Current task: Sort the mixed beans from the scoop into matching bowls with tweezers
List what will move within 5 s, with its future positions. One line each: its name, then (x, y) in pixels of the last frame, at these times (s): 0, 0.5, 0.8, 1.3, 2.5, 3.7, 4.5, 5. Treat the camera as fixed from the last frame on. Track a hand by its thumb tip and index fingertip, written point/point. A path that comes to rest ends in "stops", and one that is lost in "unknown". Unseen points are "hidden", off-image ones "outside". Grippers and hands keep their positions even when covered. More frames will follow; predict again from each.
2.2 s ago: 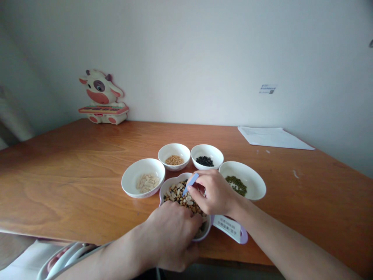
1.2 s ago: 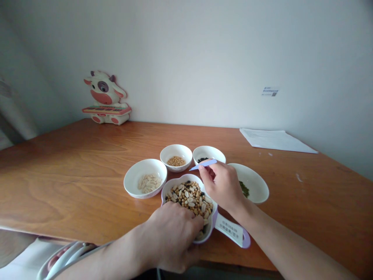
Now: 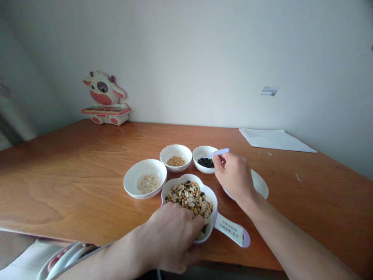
light purple tweezers: (218, 153) (214, 155) (209, 159) (193, 182) (196, 175) stops
right hand: (215, 155)/(218, 165) (213, 157)/(216, 167) (206, 162)/(209, 173) (193, 185)/(197, 195) (195, 177)/(203, 188) stops

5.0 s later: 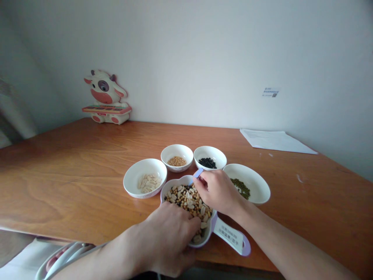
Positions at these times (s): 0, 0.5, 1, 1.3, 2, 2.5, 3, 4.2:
light purple tweezers: (197, 175) (198, 174) (198, 174) (200, 173) (199, 174) (213, 161) (216, 161) (239, 148)
right hand: (196, 178)/(203, 190) (196, 177)/(205, 189) (197, 178)/(205, 188) (199, 177)/(208, 188) (199, 178)/(207, 189) (212, 164)/(218, 175) (215, 163)/(217, 171) (237, 151)/(241, 161)

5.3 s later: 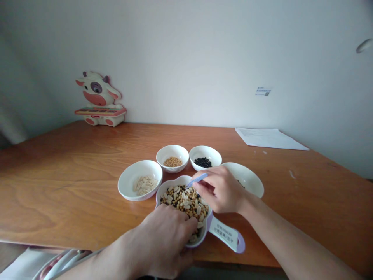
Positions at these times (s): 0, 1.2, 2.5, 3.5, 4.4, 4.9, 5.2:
light purple tweezers: (196, 180) (190, 182) (192, 179) (210, 156) (202, 170) (190, 189) (190, 189)
right hand: (197, 182)/(195, 189) (188, 184)/(188, 190) (192, 180)/(201, 194) (209, 158)/(217, 172) (201, 172)/(208, 185) (190, 191)/(191, 199) (189, 193)/(190, 200)

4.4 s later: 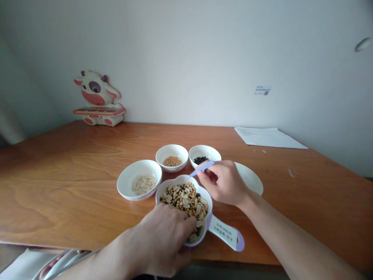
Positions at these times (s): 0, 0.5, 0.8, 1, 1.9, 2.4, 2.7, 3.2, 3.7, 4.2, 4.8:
light purple tweezers: (202, 169) (190, 188) (189, 189) (189, 189) (187, 189) (188, 188) (190, 186) (192, 187) (187, 189) (191, 182) (186, 190)
right hand: (200, 172)/(208, 184) (189, 191)/(191, 199) (188, 192)/(189, 199) unknown

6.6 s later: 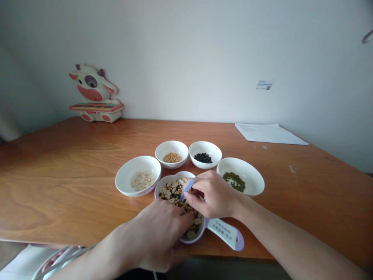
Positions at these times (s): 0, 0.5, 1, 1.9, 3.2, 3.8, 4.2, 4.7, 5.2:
right hand: (187, 194)/(197, 202) (189, 187)/(198, 198) (187, 190)/(191, 199) (187, 189)/(191, 198) (191, 186)/(203, 196) (189, 186)/(197, 197) (187, 191)/(195, 201) stops

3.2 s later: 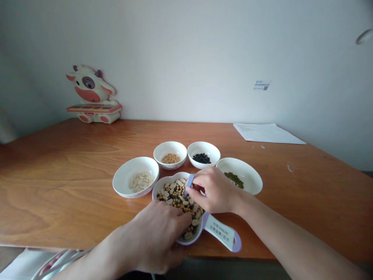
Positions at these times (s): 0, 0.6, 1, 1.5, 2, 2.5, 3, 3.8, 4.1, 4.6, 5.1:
light purple tweezers: (189, 184) (188, 183) (186, 188) (185, 188) (185, 187) (185, 187) (185, 185) (190, 179) (230, 145) (232, 141) (185, 190)
left hand: (178, 249)/(180, 241) (179, 251)/(180, 241) (180, 251)/(185, 237) (180, 251)/(185, 236) (180, 251)/(185, 236) (180, 250)/(185, 237) (184, 248)/(182, 240) (184, 248)/(181, 241) (180, 246)/(182, 238) (181, 248)/(180, 240) (185, 249)/(188, 234)
right hand: (189, 186)/(201, 196) (187, 187)/(195, 198) (186, 192)/(194, 201) (185, 192)/(195, 201) (185, 191)/(192, 199) (184, 191)/(196, 200) (185, 189)/(197, 199) (190, 183)/(200, 194) (228, 149)/(243, 164) (231, 145)/(240, 156) (185, 192)/(186, 197)

